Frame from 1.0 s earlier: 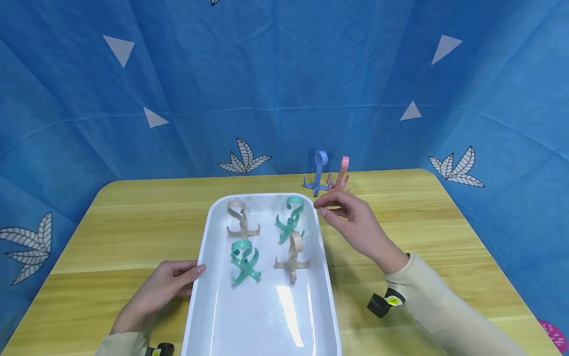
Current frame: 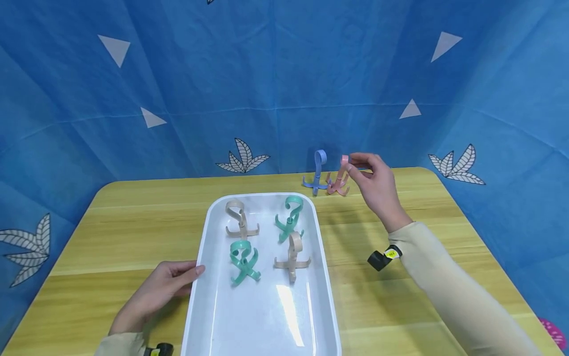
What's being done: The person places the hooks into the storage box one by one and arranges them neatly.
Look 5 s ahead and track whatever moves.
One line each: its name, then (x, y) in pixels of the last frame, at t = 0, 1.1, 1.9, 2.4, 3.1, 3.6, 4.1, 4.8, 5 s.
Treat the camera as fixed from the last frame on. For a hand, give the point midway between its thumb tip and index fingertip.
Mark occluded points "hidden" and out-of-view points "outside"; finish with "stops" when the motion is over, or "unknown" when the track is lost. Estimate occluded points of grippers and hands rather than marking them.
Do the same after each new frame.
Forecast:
pink plastic hook: (340, 178) (340, 178) (341, 178) (346, 181) (354, 190) (355, 201) (352, 211) (354, 227) (350, 236)
right hand: (349, 161) (343, 156) (346, 160) (350, 162) (357, 171) (360, 182) (358, 193) (362, 208) (362, 218)

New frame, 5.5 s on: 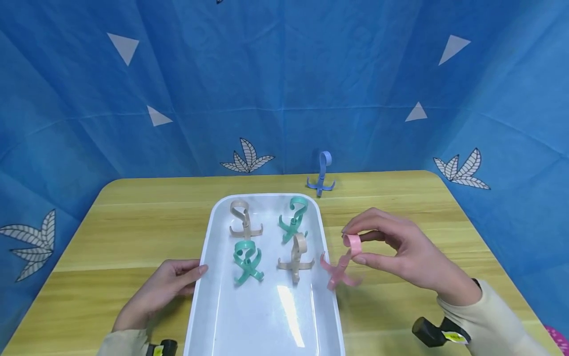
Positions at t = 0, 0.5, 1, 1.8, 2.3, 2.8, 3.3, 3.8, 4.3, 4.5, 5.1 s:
pink plastic hook: (343, 263) (326, 284) (310, 294) (270, 298) (248, 304) (243, 298) stops
right hand: (353, 245) (333, 266) (311, 281) (264, 289) (242, 294) (238, 289) (235, 290) (237, 291) (249, 281) (257, 272) (292, 230)

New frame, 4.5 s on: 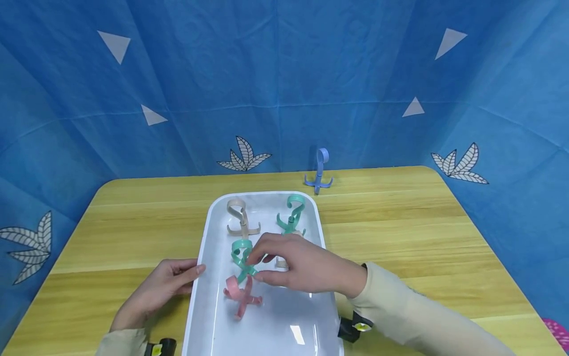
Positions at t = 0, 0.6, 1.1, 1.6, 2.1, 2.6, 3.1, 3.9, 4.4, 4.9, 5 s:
blue plastic hook: (320, 172) (320, 172) (320, 172) (320, 172) (320, 172) (320, 172) (319, 173) (321, 173) (326, 177) (333, 181) (335, 182)
right hand: (254, 271) (289, 229) (314, 197) (332, 170) (333, 161) (326, 154) (325, 150) (325, 152) (331, 155) (341, 158) (343, 158)

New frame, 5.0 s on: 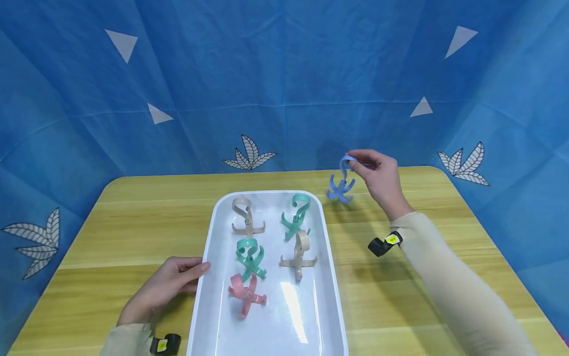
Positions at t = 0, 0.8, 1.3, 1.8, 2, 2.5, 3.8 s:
blue plastic hook: (343, 181) (357, 196) (362, 207) (363, 220) (364, 227) (353, 255) (305, 303)
right hand: (350, 157) (365, 172) (371, 181) (375, 197) (373, 207) (365, 234) (309, 287)

